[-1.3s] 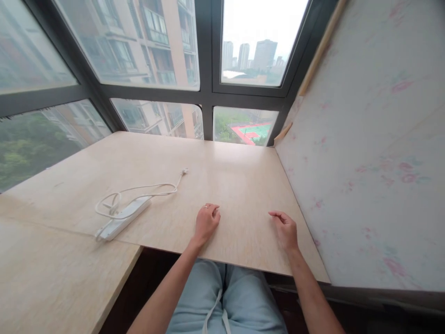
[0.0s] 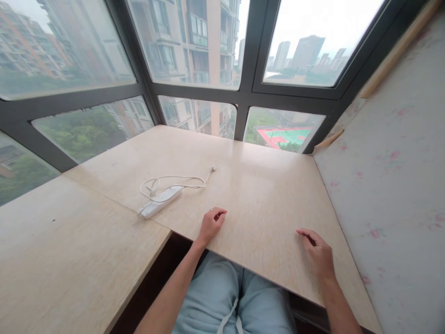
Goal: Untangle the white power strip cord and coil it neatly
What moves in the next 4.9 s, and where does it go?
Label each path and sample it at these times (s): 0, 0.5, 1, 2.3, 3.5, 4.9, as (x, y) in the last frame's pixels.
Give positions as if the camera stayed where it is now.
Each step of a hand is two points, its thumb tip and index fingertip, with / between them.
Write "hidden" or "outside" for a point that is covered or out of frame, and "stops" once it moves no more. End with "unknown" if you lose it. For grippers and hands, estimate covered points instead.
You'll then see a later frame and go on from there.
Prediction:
left hand: (223, 214)/(227, 214) (221, 212)/(225, 211) (199, 188)/(200, 180) (182, 186)/(177, 184) (216, 218)/(219, 217) (137, 220)/(136, 214)
right hand: (302, 235)/(298, 233) (301, 235)/(299, 232) (259, 216)/(257, 216) (217, 168)/(217, 170) (289, 212)/(287, 211) (292, 217)/(291, 215)

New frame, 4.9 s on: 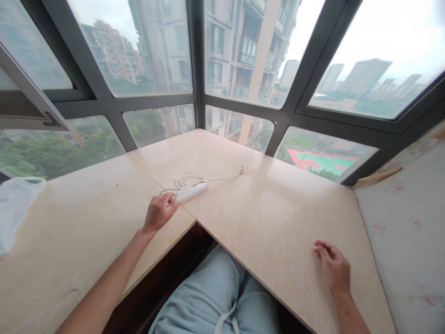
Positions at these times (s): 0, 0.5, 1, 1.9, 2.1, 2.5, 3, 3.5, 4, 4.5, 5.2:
white power strip with cord: (191, 192) (192, 191) (194, 190) (194, 190) (194, 190) (194, 190) (194, 190) (193, 190) (248, 200) (280, 232) (273, 226)
left hand: (177, 201)/(176, 195) (186, 180)/(182, 179) (193, 199)/(182, 183) (249, 230)/(252, 231) (248, 231)/(251, 233) (249, 233)/(251, 234) (178, 186)/(170, 181) (193, 197)/(186, 193) (241, 212)/(236, 199) (276, 237)/(276, 226) (258, 235)/(254, 212)
right hand: (319, 244)/(317, 242) (319, 243)/(317, 241) (319, 243)/(317, 241) (316, 243)/(312, 241) (314, 244)/(311, 243) (312, 247)/(307, 246) (311, 248)/(308, 246) (311, 248)/(308, 245) (314, 249)/(310, 246) (317, 250)/(311, 247) (305, 232)/(300, 231)

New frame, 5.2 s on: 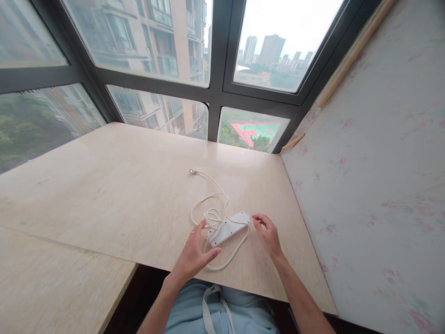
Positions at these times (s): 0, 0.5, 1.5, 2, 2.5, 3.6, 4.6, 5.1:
white power strip with cord: (229, 228) (226, 232) (231, 247) (231, 249) (230, 251) (239, 241) (228, 206) (226, 206)
left hand: (216, 246)/(207, 222) (227, 211)/(226, 209) (235, 237)/(232, 239) (231, 219)/(228, 221) (225, 225)/(222, 226) (177, 221)/(177, 221) (163, 214)/(162, 217) (175, 220)/(172, 223)
right hand: (256, 219)/(252, 218) (228, 216)/(226, 206) (235, 220)/(228, 218) (229, 220)/(226, 221) (226, 225)/(222, 226) (279, 211)/(274, 211) (270, 197)/(262, 201) (269, 184)/(264, 190)

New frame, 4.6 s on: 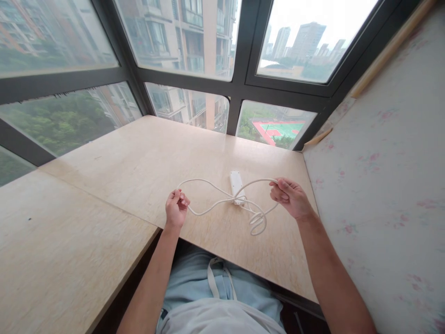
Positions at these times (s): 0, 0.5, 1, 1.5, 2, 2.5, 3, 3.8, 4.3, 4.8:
left hand: (182, 189)/(180, 192) (191, 196)/(188, 199) (164, 194)/(165, 193) (162, 194)/(159, 178) (189, 178)/(176, 169) (229, 216)/(230, 217) (213, 203)/(214, 208) (197, 203)/(199, 199) (209, 239)/(211, 233) (226, 237)/(228, 242)
right hand: (280, 181)/(271, 185) (280, 169)/(274, 175) (309, 174)/(313, 176) (301, 176)/(304, 179) (287, 180)/(295, 183) (280, 187)/(281, 188) (263, 219)/(269, 212) (235, 230)/(233, 221) (232, 227)/(232, 230) (232, 229)/(234, 231)

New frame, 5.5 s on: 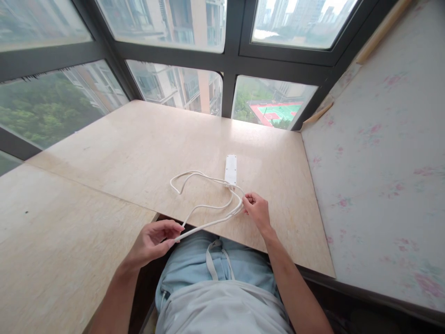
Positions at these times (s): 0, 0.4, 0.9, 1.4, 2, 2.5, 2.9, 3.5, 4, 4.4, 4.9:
left hand: (176, 241)/(182, 231) (153, 226)/(166, 225) (155, 211)/(154, 208) (49, 178)/(50, 183) (85, 173)/(80, 180) (109, 164)/(104, 162) (139, 162)/(124, 160) (231, 191)/(231, 188) (217, 192)/(217, 193) (216, 194)/(216, 195) (215, 194)/(220, 192)
right hand: (243, 198)/(242, 199) (244, 197)/(243, 200) (234, 202)/(235, 203) (238, 200)/(240, 201) (290, 179)/(294, 181) (299, 187)/(297, 187) (289, 183)/(288, 176) (257, 162)/(260, 168) (275, 152)/(280, 155) (276, 170)/(278, 169) (215, 169)/(227, 159)

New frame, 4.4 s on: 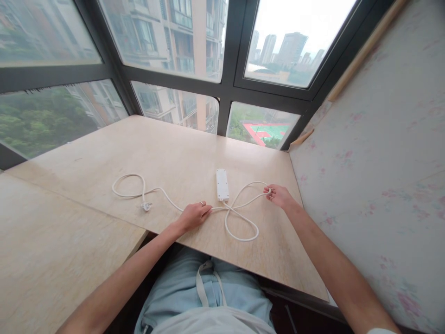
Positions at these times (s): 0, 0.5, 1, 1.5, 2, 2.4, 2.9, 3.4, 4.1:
white power strip with cord: (222, 185) (221, 186) (222, 179) (283, 183) (281, 183) (286, 188) (281, 198) (272, 201) (256, 213)
left hand: (210, 211)/(210, 212) (209, 210)/(214, 208) (208, 210)/(212, 210) (196, 202)/(198, 201) (182, 197)/(183, 198) (166, 185)/(168, 187) (185, 195)/(187, 186) (209, 208)/(206, 196) (213, 207)/(211, 193)
right hand: (268, 187)/(270, 186) (210, 185)/(221, 176) (217, 176)/(220, 172) (282, 182)/(290, 180) unknown

